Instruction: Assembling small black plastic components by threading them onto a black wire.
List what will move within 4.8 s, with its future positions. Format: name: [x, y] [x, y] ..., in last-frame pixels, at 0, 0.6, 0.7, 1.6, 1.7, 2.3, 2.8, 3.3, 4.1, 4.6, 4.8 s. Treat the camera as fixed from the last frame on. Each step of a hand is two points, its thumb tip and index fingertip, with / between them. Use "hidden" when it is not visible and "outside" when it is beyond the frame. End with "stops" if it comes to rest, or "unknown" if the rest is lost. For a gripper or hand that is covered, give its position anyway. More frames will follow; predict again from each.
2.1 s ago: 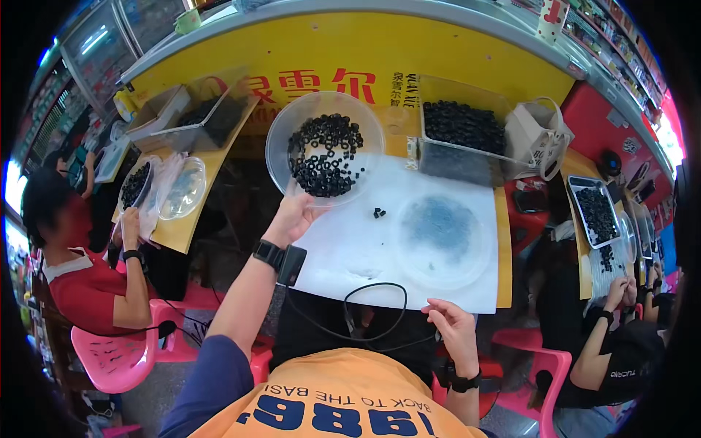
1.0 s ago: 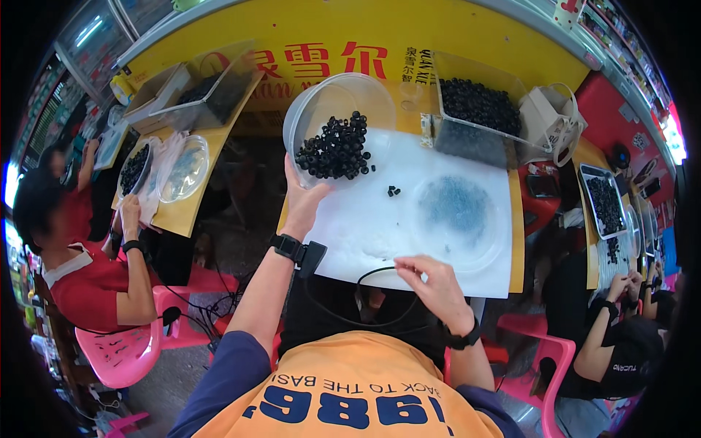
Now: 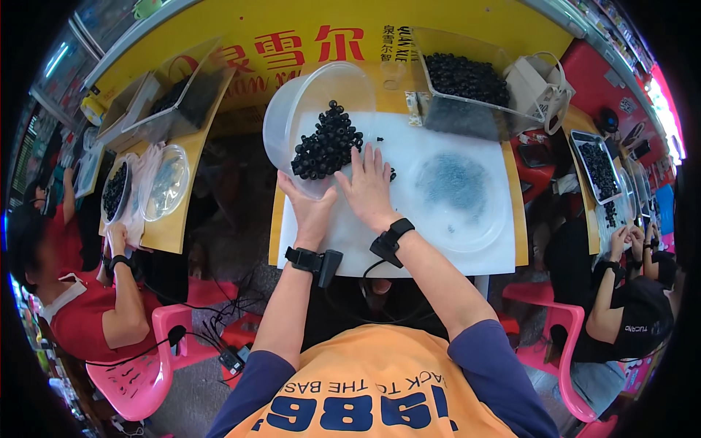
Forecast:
clear round plastic bowl: [320, 129] [321, 129] [321, 130] [301, 127] [300, 127] [288, 128] [273, 139] [263, 159] [270, 138] [279, 131] [289, 129]
bunch of black plastic rings: [326, 145] [319, 152] [318, 154] [318, 155] [317, 155] [314, 153] [300, 156] [289, 165] [292, 155] [305, 163] [315, 166]
left hand: [333, 187]/[285, 163] [333, 189]/[287, 164] [333, 189]/[285, 164] [328, 179]/[275, 168] [328, 180]/[274, 168] [318, 176]/[272, 172] [306, 181]/[270, 185] [299, 196]/[264, 199] [310, 170]/[268, 177] [325, 168]/[273, 172] [326, 172]/[274, 170]
right hand: [338, 176]/[357, 149] [324, 129]/[328, 115] [324, 134]/[328, 121] [346, 158]/[345, 147] [346, 158]/[347, 148] [435, 148]/[437, 131] [313, 41]/[312, 41] [309, 79]/[306, 73] [354, 153]/[345, 142] [372, 151]/[366, 137] [371, 148]/[364, 137]

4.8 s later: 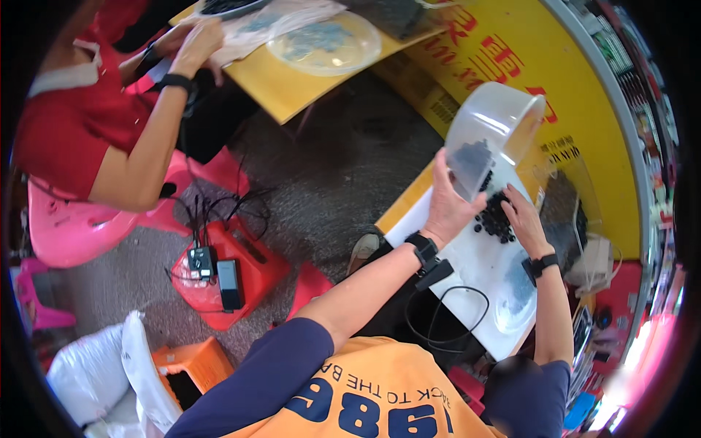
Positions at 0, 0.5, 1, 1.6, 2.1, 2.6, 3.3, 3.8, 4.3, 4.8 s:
clear round plastic bowl: [493, 139] [485, 141] [488, 141] [489, 140] [489, 139] [490, 139] [490, 140] [482, 124] [453, 102] [492, 85]
bunch of black plastic rings: [482, 184] [493, 183] [490, 179] [484, 178] [484, 192] [482, 205] [489, 205] [486, 214] [494, 211] [494, 211]
left hand: [481, 195]/[446, 149] [474, 199]/[442, 146] [467, 200]/[445, 145] [466, 199]/[445, 144] [466, 200]/[446, 145] [465, 199]/[444, 142] [463, 199]/[448, 144] [462, 188]/[435, 136] [446, 162]/[420, 135] [490, 86]/[476, 89]
right hand: [507, 205]/[506, 191] [453, 170]/[454, 162] [462, 185]/[464, 183] [476, 199]/[481, 197] [457, 158]/[469, 151] [475, 184]/[478, 183] [462, 171]/[461, 170] [497, 198]/[495, 195] [496, 309]/[500, 305] [398, 371]/[396, 360]

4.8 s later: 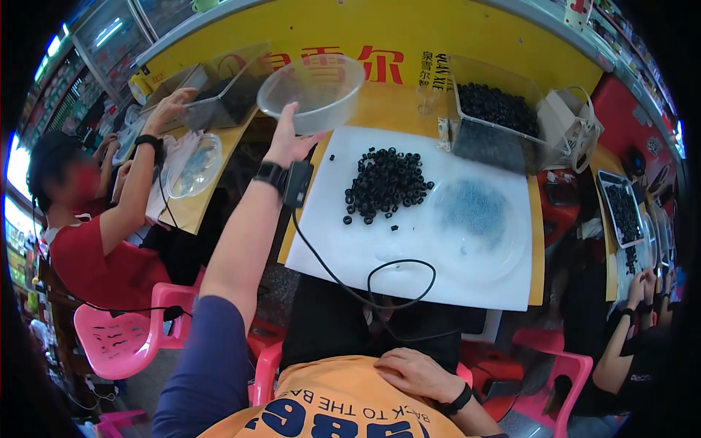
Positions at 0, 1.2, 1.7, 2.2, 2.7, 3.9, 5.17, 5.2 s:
clear round plastic bowl: [311, 93] [360, 93] stops
left hand: [294, 101]/[305, 108] [360, 221]/[342, 184] [268, 190]/[277, 189] [361, 376]/[353, 371] [342, 320]/[334, 320] [291, 287]/[281, 296] [341, 299]/[324, 306] [344, 293]/[325, 303]
right hand: [382, 376]/[381, 366] [394, 356]/[392, 347] [435, 354]/[421, 350] [468, 311]/[467, 313] [447, 322]/[446, 317] [411, 352]/[411, 351] [412, 355]/[413, 346] [416, 352]/[416, 342]

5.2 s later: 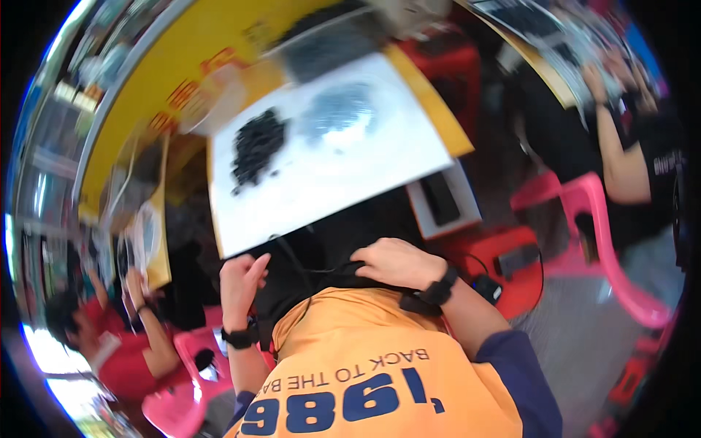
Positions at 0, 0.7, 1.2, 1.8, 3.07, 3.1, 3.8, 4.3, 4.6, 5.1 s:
black plastic ring: [235, 191] [235, 191] [231, 205] [254, 257] [254, 255] [254, 255] [258, 255] [252, 254] [252, 239] [247, 243]
tiny clear blue insert: hidden hidden hidden hidden hidden hidden hidden [368, 130] [336, 114] [243, 225]
left hand: [266, 258]/[262, 275] [236, 210]/[233, 206] [236, 206]/[236, 202] [259, 261]/[257, 250] [259, 258]/[262, 249] [259, 258]/[262, 249] [258, 256]/[260, 248] [255, 255]/[256, 245] [254, 243]/[255, 226] [246, 252]/[247, 231]
right hand: [360, 272]/[361, 263] [281, 184]/[283, 179] [363, 138]/[365, 135] [364, 142]/[362, 137] [388, 130]/[375, 127] [387, 131]/[374, 128] [377, 142]/[384, 138] [367, 132]/[372, 129] [339, 110]/[332, 109] [243, 219]/[239, 215]

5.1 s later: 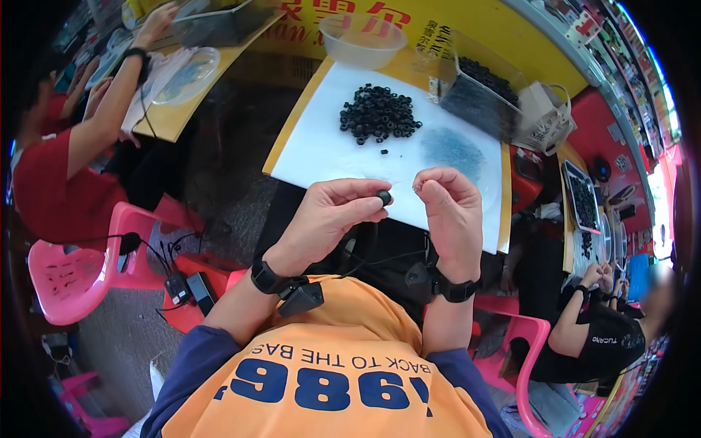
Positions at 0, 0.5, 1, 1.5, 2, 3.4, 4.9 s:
black plastic ring: [383, 197] [370, 193] [355, 193] [317, 179] [331, 185] [346, 211] [344, 176]
small black plastic cap: [383, 152] [383, 152] [383, 152] [383, 152] [378, 164] [354, 212] hidden
tiny clear blue insert: [417, 188] [387, 191] hidden hidden hidden hidden hidden
left hand: [373, 202]/[385, 185] [361, 196]/[374, 182] [346, 196]/[357, 181] [311, 184]/[318, 172] [323, 188]/[330, 178] [336, 205]/[348, 196] [343, 180]/[348, 181]
right hand: [425, 185]/[422, 178] [393, 197]/[394, 187] [367, 203]/[364, 191] [393, 150]/[388, 145] [385, 159]/[379, 156] [349, 223]/[353, 204] [348, 188]/[346, 171]

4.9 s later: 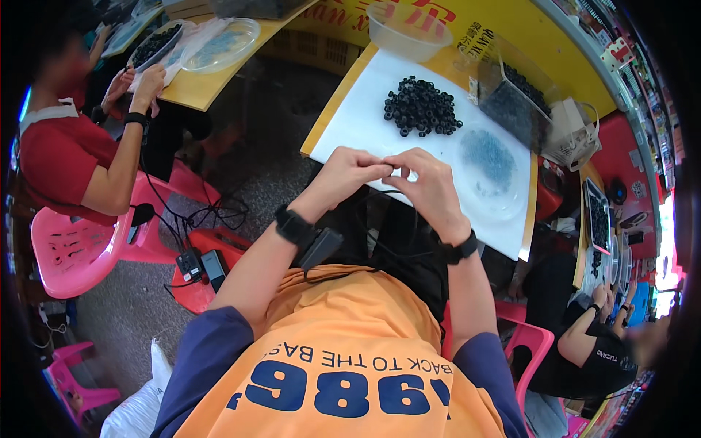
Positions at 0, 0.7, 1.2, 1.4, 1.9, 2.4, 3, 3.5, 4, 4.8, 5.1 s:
black plastic ring: [387, 166] hidden hidden hidden hidden [400, 182] hidden hidden hidden hidden hidden
black plastic ring: hidden hidden hidden hidden hidden hidden hidden [412, 124] [386, 179] [390, 194] [391, 185]
left hand: [385, 170]/[388, 172] [389, 179]/[390, 171] [385, 182]/[387, 167] [384, 182]/[388, 166] [387, 184]/[389, 173] [398, 176]/[397, 189] [399, 201]/[408, 204] [386, 179]/[383, 196] [375, 176]/[383, 174] [383, 194]/[393, 186] [383, 188]/[393, 177]
right hand: [390, 180]/[391, 162] [365, 132]/[361, 115] [356, 150]/[343, 131] [353, 155]/[341, 134] [365, 141]/[352, 125] [394, 188]/[394, 167] [533, 97]/[555, 76] [413, 133]/[413, 120] [390, 189]/[389, 171] [490, 211]/[497, 216] [490, 200]/[493, 199]

